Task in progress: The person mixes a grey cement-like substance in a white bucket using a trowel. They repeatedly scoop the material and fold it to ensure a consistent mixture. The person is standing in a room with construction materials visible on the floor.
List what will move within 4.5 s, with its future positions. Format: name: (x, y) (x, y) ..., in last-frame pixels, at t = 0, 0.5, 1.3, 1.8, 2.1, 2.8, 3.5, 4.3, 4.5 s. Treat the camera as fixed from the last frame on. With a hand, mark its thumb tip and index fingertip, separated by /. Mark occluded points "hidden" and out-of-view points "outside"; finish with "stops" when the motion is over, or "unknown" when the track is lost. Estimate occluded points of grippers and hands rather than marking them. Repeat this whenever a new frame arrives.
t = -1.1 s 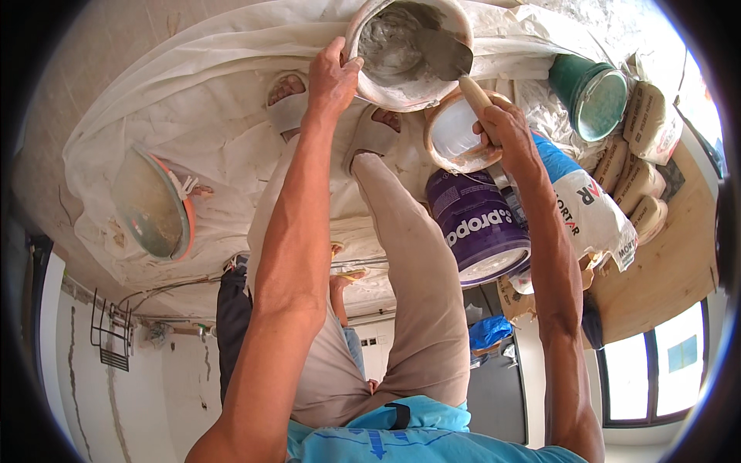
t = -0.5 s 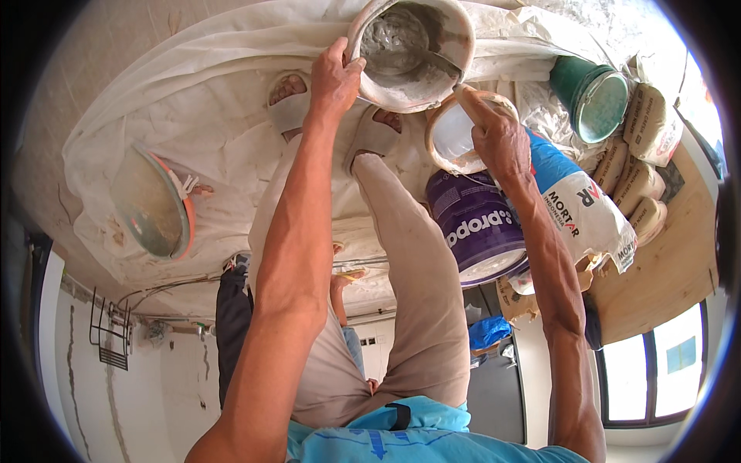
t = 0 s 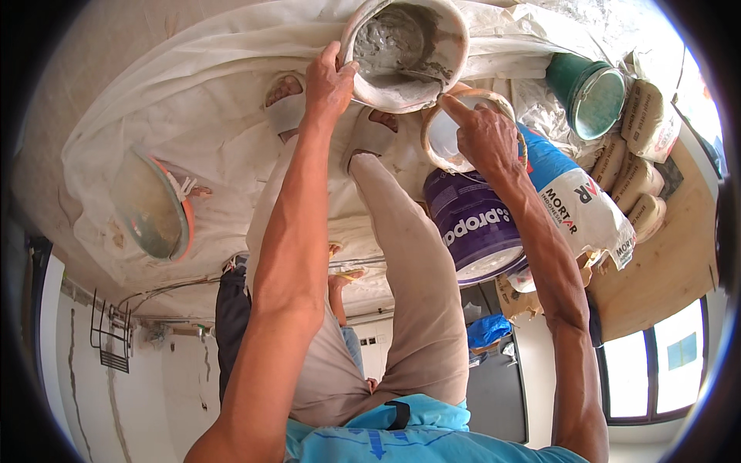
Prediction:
white bucket of grey mortar: (404, 50) (410, 50) (405, 54) (403, 55) (403, 54) (397, 54) (395, 56) (388, 56) (386, 56)
wooden-handled trowel: (440, 88) (440, 88) (431, 88) (436, 78) (421, 84) (423, 87) (410, 91) (418, 103) (413, 102)
left hand: (358, 63)/(347, 58) (358, 68)/(349, 63) (355, 73)/(348, 72) (354, 72)/(343, 74) (353, 72)/(342, 74) (344, 76)/(337, 75) (343, 78)/(337, 79) (336, 88)/(331, 75) (334, 89)/(332, 74)
right hand: (471, 127)/(447, 100) (470, 127)/(447, 100) (466, 128)/(440, 101) (464, 113)/(447, 89) (453, 111)/(435, 90) (450, 123)/(432, 95) (436, 117)/(421, 93) (458, 135)/(441, 121) (452, 129)/(434, 118)

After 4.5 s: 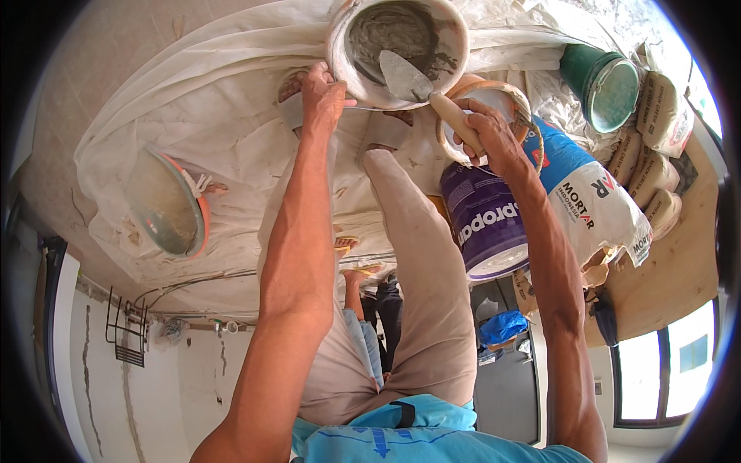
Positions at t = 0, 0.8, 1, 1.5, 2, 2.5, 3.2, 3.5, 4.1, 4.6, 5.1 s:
white bucket of grey mortar: (397, 49) (400, 47) (398, 48) (398, 48) (399, 49) (396, 49) (398, 47) (394, 46) (409, 46) (333, 66) (195, 211)
wooden-handled trowel: (426, 94) (407, 86) (395, 81) (396, 87) (401, 72) (415, 85) (394, 77) (392, 82) (413, 75) (346, 104) (226, 229)
left hand: (346, 82)/(343, 68) (350, 90)/(339, 66) (349, 93)/(336, 66) (346, 91)/(343, 66) (349, 91)/(342, 65) (345, 93)/(335, 68) (347, 92)/(331, 69) (342, 100)/(340, 92) (384, 60)/(400, 70) (295, 96)/(301, 89) (172, 262)/(177, 248)
right hand: (466, 120)/(447, 110) (432, 103)/(424, 87) (416, 98)/(412, 80) (414, 91)/(416, 96) (441, 85)/(424, 63) (441, 99)/(439, 92) (396, 98)/(402, 86) (506, 138)/(524, 116) (520, 149)/(506, 142) (511, 144)/(495, 137) (512, 150)/(504, 149)

